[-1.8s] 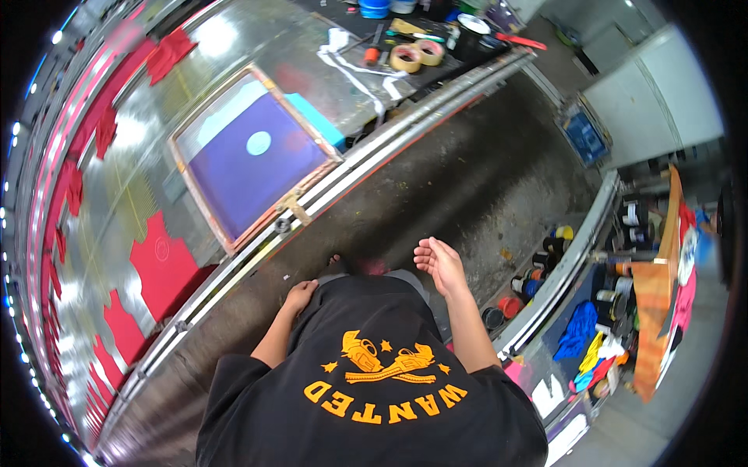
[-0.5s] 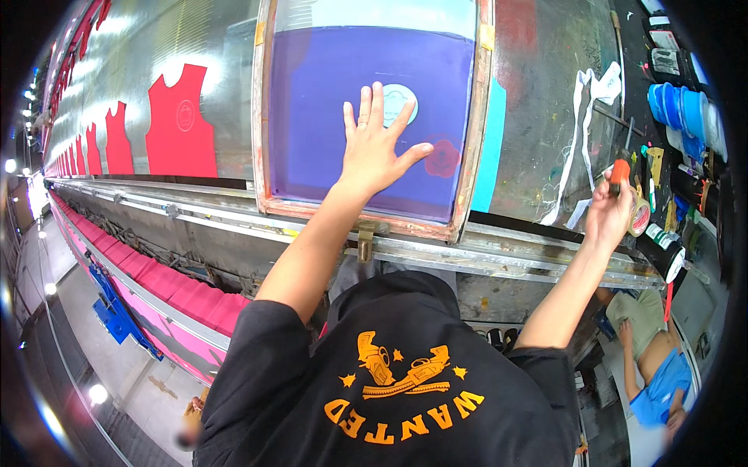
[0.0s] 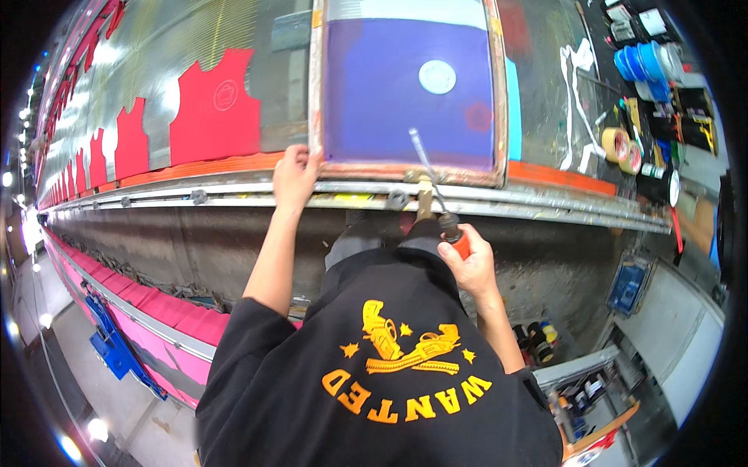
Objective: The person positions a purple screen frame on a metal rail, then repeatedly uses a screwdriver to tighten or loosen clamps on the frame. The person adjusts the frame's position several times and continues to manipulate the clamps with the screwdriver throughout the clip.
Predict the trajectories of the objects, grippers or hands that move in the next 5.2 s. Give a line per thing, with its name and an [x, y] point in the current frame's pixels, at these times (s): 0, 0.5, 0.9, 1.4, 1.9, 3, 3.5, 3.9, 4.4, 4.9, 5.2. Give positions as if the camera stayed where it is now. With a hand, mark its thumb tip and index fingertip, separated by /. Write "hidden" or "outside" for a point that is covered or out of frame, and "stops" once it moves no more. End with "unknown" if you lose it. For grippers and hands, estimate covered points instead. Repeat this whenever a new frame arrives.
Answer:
purple screen printing frame: [408, 82] [414, 93] [412, 109] [418, 113] [418, 114] [418, 116] [418, 75] [411, 73] [413, 77] [411, 85] [412, 84]
orange-handled screwdriver: [444, 212] [353, 262] [339, 247] [338, 246] [338, 243] [335, 249] [511, 259] [519, 110] [514, 119] stops
left hand: [318, 152]/[305, 152] [326, 139]/[320, 131] [326, 117]/[332, 130] [327, 120]/[333, 130] [322, 125]/[330, 129] [325, 131]/[331, 134] [329, 129]/[322, 128] [324, 105]/[304, 99] [323, 106]/[309, 97] [321, 115]/[309, 103] [319, 117]/[308, 106]
right hand: [438, 245]/[446, 233] [351, 279]/[364, 266] [334, 266]/[348, 254] [334, 264]/[347, 253] [332, 259]/[349, 249] [342, 251]/[327, 249] [483, 255]/[487, 258] [498, 124]/[517, 121] [501, 129]/[512, 122] [501, 138]/[512, 129] [501, 140]/[513, 131]

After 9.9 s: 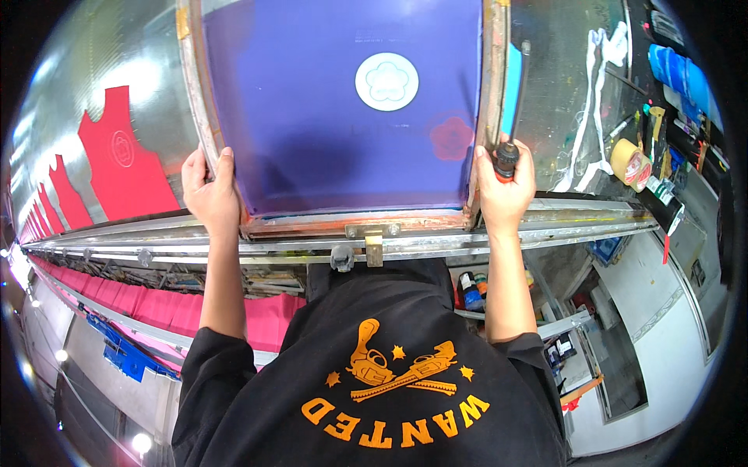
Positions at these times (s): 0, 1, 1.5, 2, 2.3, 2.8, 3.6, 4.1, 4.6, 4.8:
purple screen printing frame: [346, 96] [356, 142] [353, 130] [363, 136] [364, 140] [365, 138] [366, 143] [359, 134] [337, 160] [349, 126]
orange-handled screwdriver: [508, 147] [527, 266] [461, 289] [462, 290] [462, 289] [455, 286] [460, 286] [463, 278] [382, 308] [315, 302]
left hand: [226, 150]/[209, 139] [284, 179]/[238, 150] [458, 213]/[465, 190] [460, 209]/[463, 187] [461, 211]/[464, 190] [459, 209]/[463, 187] [458, 208]/[464, 190] [460, 208]/[465, 195] [267, 205]/[253, 179] [231, 166]/[230, 151]
right hand: [479, 150]/[497, 147] [502, 258]/[503, 252] [447, 284]/[461, 273] [447, 281]/[461, 269] [448, 280]/[461, 268] [432, 278]/[454, 267] [447, 278]/[458, 261] [453, 270]/[448, 263] [383, 306]/[387, 292] [323, 297]/[329, 283]

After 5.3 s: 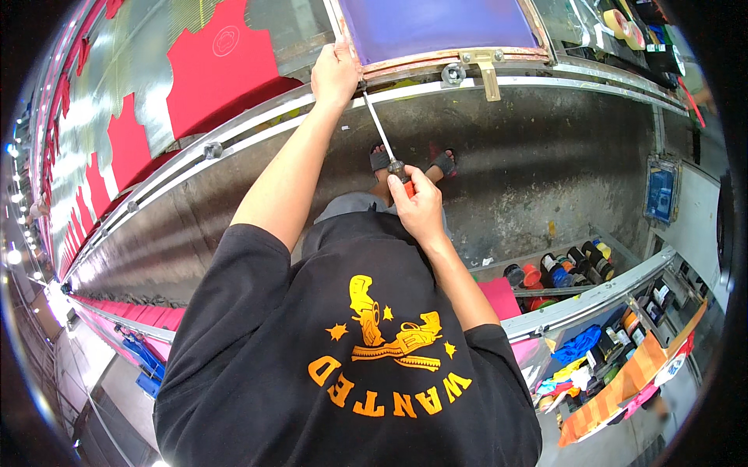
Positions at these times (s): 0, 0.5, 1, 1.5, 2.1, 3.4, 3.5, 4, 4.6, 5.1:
purple screen printing frame: [435, 23] [436, 27] [436, 28] outside outside outside stops
orange-handled screwdriver: [393, 161] [391, 161] [391, 158] [400, 162] [590, 98] [579, 1] stops
left hand: [341, 42]/[342, 54] [343, 41]/[344, 54] [340, 43]/[341, 52] [358, 53]/[350, 63] [363, 41]/[354, 49] [335, 19]/[316, 25] [335, 16]/[316, 20] [334, 23]/[316, 18] stops
right hand: [392, 179]/[399, 172] [390, 177]/[400, 169] [388, 171]/[388, 176] [409, 168]/[400, 176] [575, 85]/[575, 89] [500, 5]/outside [504, 3]/outside [506, 6]/outside stops

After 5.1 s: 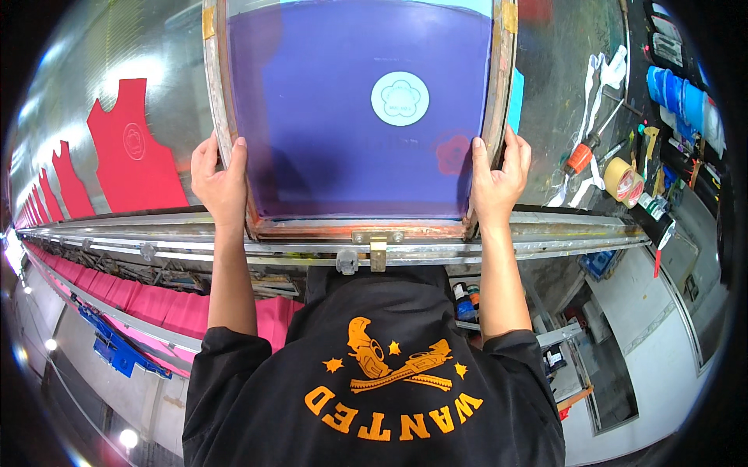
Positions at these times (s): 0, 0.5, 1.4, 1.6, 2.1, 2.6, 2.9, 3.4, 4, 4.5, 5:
purple screen printing frame: [361, 99] [361, 103] [361, 103] [361, 103] [360, 103] [361, 84] [359, 88] [366, 86] [361, 94] [365, 119] [362, 131]
orange-handled screwdriver: [590, 142] [590, 142] [590, 142] [590, 142] [590, 142] [590, 142] [590, 142] [585, 129] [525, 247] [440, 294] [449, 288]
left hand: [240, 140]/[223, 127] [239, 141]/[224, 128] [240, 140]/[225, 128] [239, 141]/[225, 127] [239, 141]/[224, 128] [240, 133]/[224, 120] [234, 137]/[214, 125] [299, 170]/[271, 151] [418, 230]/[421, 207] [425, 239]/[432, 213] [450, 223]/[444, 203]
right hand: [478, 143]/[505, 125] [478, 142]/[505, 125] [479, 144]/[506, 125] [479, 144]/[506, 125] [479, 144]/[506, 127] [476, 135]/[501, 116] [478, 141]/[503, 121] [569, 123]/[583, 130] [524, 248]/[527, 233] [433, 303]/[439, 292] [442, 292]/[449, 279]

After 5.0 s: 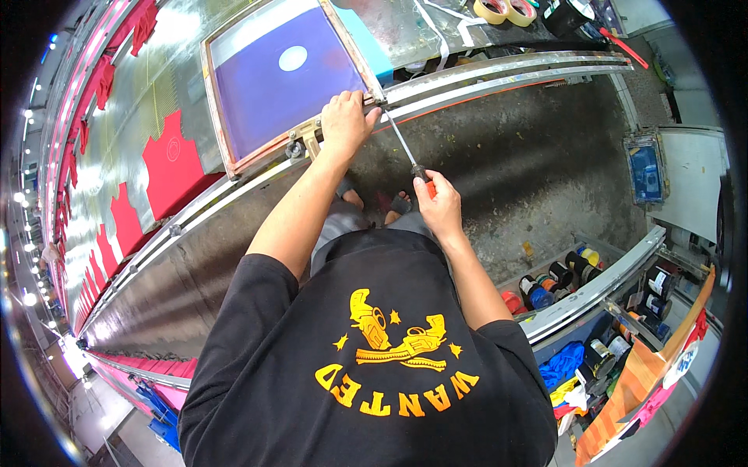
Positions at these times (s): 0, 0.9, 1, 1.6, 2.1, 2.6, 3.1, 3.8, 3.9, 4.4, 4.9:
orange-handled screwdriver: [415, 165] [414, 163] [414, 163] [409, 164] [414, 160] [412, 162] [429, 194] [269, 229] stops
left hand: [378, 111]/[360, 97] [376, 110]/[360, 96] [375, 109]/[360, 96] [375, 110]/[360, 96] [376, 109]/[361, 92] [376, 108]/[363, 93] [340, 102]/[323, 87] [234, 133]/[244, 145] stops
right hand: [417, 180]/[426, 172] [413, 180]/[425, 170] [413, 180]/[424, 169] [404, 182]/[419, 170] [411, 179]/[425, 162] [410, 177]/[419, 169] [434, 208]/[431, 201] [280, 243]/[288, 233] stops

